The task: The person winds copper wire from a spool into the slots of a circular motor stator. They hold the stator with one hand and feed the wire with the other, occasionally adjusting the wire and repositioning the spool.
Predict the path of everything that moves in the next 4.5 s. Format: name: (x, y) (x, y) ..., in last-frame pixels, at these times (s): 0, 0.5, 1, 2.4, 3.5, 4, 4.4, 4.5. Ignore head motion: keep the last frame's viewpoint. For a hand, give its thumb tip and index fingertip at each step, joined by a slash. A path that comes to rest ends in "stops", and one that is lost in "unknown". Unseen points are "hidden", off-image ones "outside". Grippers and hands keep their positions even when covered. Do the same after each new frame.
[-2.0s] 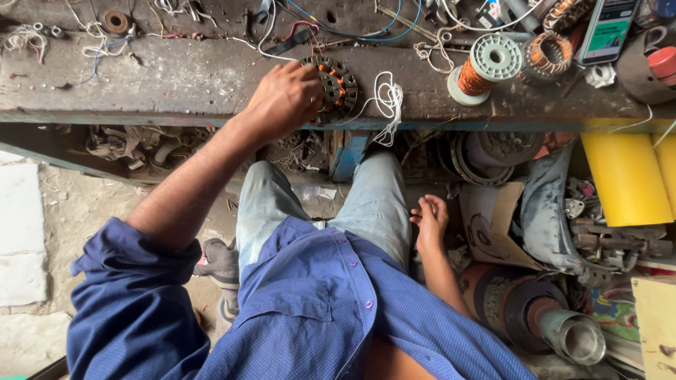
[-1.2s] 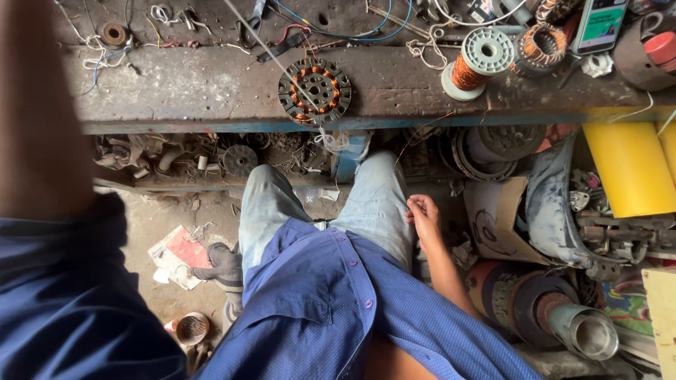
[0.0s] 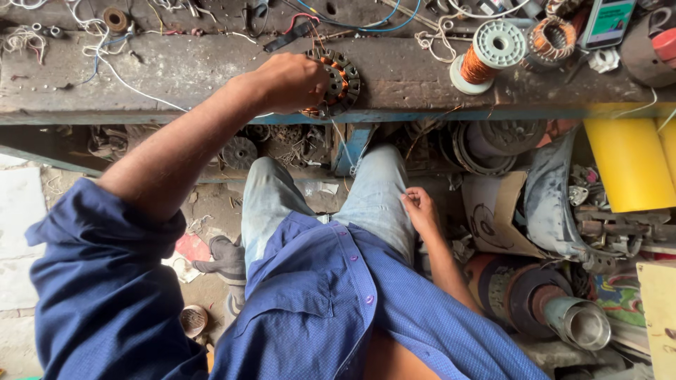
white string: (158, 100) (209, 102) (255, 104) (176, 69) hidden hidden hidden hidden

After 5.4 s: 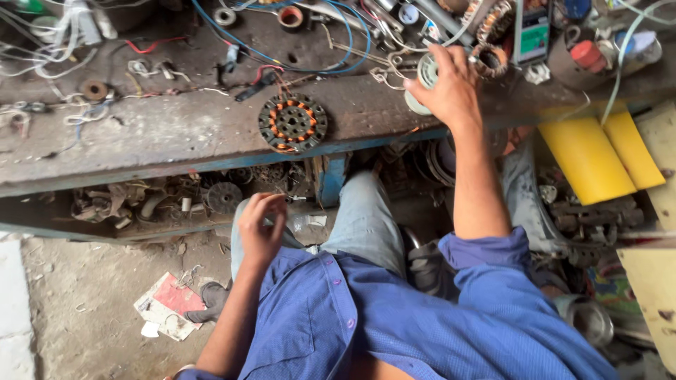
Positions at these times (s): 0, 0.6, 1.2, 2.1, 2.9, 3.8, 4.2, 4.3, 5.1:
copper wire spool: (427, 80) (433, 133) (373, 168) (358, 208) (395, 233) (345, 190) (337, 217) (332, 220) (340, 235)
left hand: (283, 209)/(282, 196) (383, 204)/(390, 209) (350, 218)/(347, 218) (348, 201)/(343, 198) (341, 199)/(321, 201) (331, 201)/(320, 196) (317, 197)/(309, 184) (311, 197)/(306, 185) (332, 217)/(329, 208)
right hand: (411, 82)/(432, 45) (475, 135)/(450, 113) (376, 181)/(390, 149) (363, 212)/(362, 183) (418, 212)/(377, 200) (339, 199)/(343, 171) (342, 208)/(326, 191) (335, 208)/(321, 193) (338, 218)/(330, 213)

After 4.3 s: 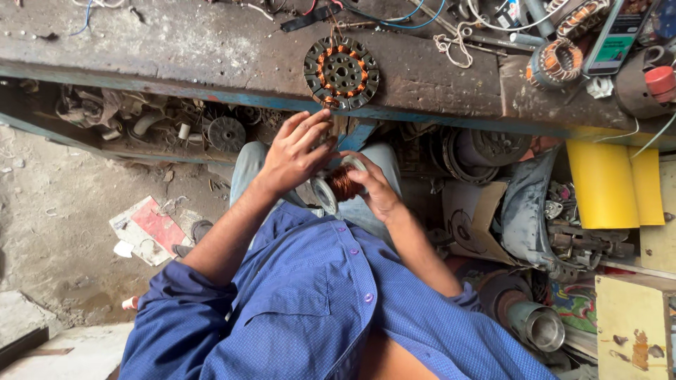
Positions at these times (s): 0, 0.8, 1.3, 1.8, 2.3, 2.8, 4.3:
copper wire spool: (340, 184) (342, 200) (334, 198) (328, 196) (327, 197) (327, 200) (326, 203)
left hand: (335, 153)/(335, 140) (349, 180)/(349, 171) (340, 179)/(327, 167) (317, 125)/(304, 119) (328, 139)/(314, 148) (327, 123)/(325, 132) (298, 112)/(284, 91)
right hand: (355, 172)/(342, 153) (349, 183)/(341, 176) (348, 183)/(336, 168) (335, 188)/(326, 175) (333, 187)/(326, 178) (335, 188)/(326, 180) (331, 195)/(323, 182)

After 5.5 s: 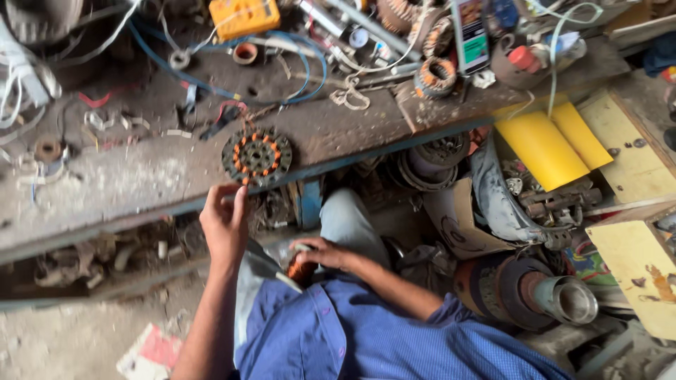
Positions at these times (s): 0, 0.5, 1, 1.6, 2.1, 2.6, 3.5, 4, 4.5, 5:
copper wire spool: (298, 267) (303, 271) (298, 274) (297, 273) (298, 275) (298, 275) (301, 270) (398, 155) (343, 115) (343, 109)
smartphone: (472, 37) (472, 37) (472, 37) (472, 37) (472, 37) (472, 37) (472, 37) (472, 37) (472, 37) (478, 62)
left hand: (245, 192)/(237, 190) (245, 198)/(240, 195) (238, 211)/(242, 210) (234, 199)/(235, 201) (262, 214)/(244, 198) (258, 196)/(246, 180) (260, 201)/(267, 200) (263, 211)/(259, 215) (259, 214)/(255, 226) (245, 238)/(246, 252)
right hand: (298, 259)/(289, 249) (302, 266)/(292, 256) (299, 268)/(290, 257) (298, 267)/(290, 257) (299, 267)/(290, 258) (297, 268)/(289, 259) (303, 260)/(293, 253) (407, 141)/(387, 124) (327, 121)/(336, 91) (461, 52)/(491, 47)

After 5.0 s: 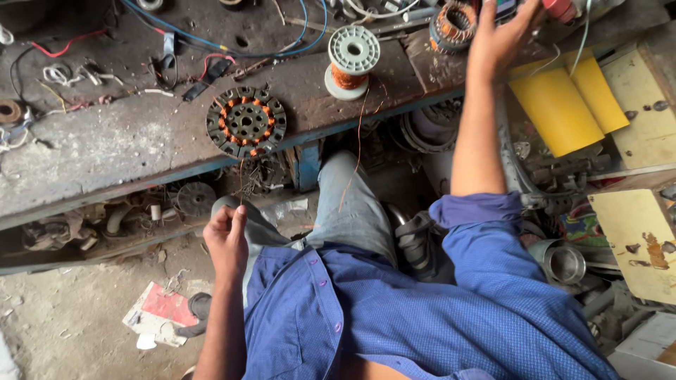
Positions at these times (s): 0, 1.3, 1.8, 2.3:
smartphone: (505, 8) (480, 10) stops
left hand: (241, 209)/(242, 223) (251, 208)/(252, 221) (213, 196)/(211, 204) (146, 140)/(141, 158)
right hand: outside (481, 18)/(486, 5) (484, 11)/(489, 3) (484, 7)/(489, 5)

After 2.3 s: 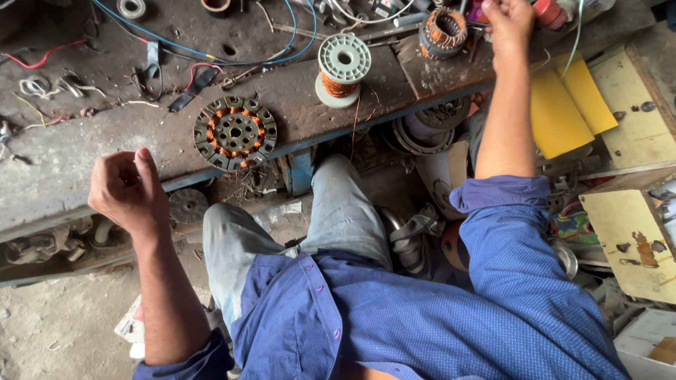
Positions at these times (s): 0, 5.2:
left hand: (140, 148)/(136, 166) (270, 180)/(271, 178)
right hand: (485, 3)/(490, 1) (493, 21)/(514, 14)

